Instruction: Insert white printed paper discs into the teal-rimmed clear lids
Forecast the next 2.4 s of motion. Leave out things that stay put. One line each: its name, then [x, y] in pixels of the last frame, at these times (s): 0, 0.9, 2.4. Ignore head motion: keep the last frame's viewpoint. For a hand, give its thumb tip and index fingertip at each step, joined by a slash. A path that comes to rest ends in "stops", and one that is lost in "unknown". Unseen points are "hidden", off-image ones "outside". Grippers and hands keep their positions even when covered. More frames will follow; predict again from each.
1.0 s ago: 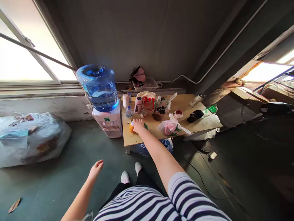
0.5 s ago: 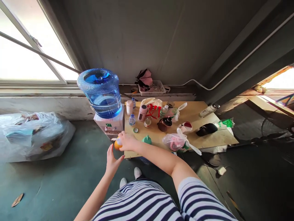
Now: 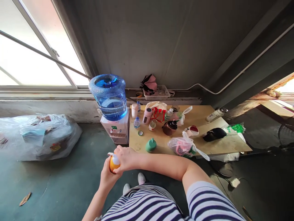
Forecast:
orange thermos bottle: [114, 166] [103, 206] [107, 161]
orange and white thermos lid with strap: [115, 161] [107, 194] [105, 157]
left hand: [121, 168]/[115, 158] outside/[91, 218] [118, 163]/[114, 150]
right hand: [115, 172]/[116, 157] [112, 208]/[91, 188] [113, 155]/[107, 161]

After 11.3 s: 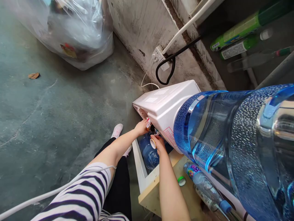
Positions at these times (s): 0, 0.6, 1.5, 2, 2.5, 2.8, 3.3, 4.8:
orange thermos bottle: [151, 127] [151, 128] [145, 122] [145, 117] [145, 117] [145, 116] [145, 117] [151, 127]
orange and white thermos lid with strap: [153, 143] [150, 144] [145, 146] [145, 135] [144, 136] [143, 140] [144, 135] [151, 146]
left hand: [148, 132]/[151, 122] [148, 132]/[151, 123] [144, 128]/[146, 117] [143, 122]/[145, 113] [144, 121]/[146, 111] [145, 122]/[146, 111] [145, 121]/[147, 111] [149, 132]/[151, 123]

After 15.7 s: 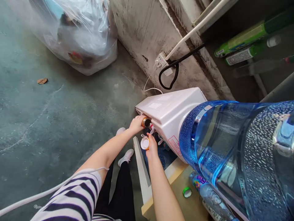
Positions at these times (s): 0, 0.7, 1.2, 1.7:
orange and white thermos lid with strap: [145, 144] [147, 138] [148, 138] hidden

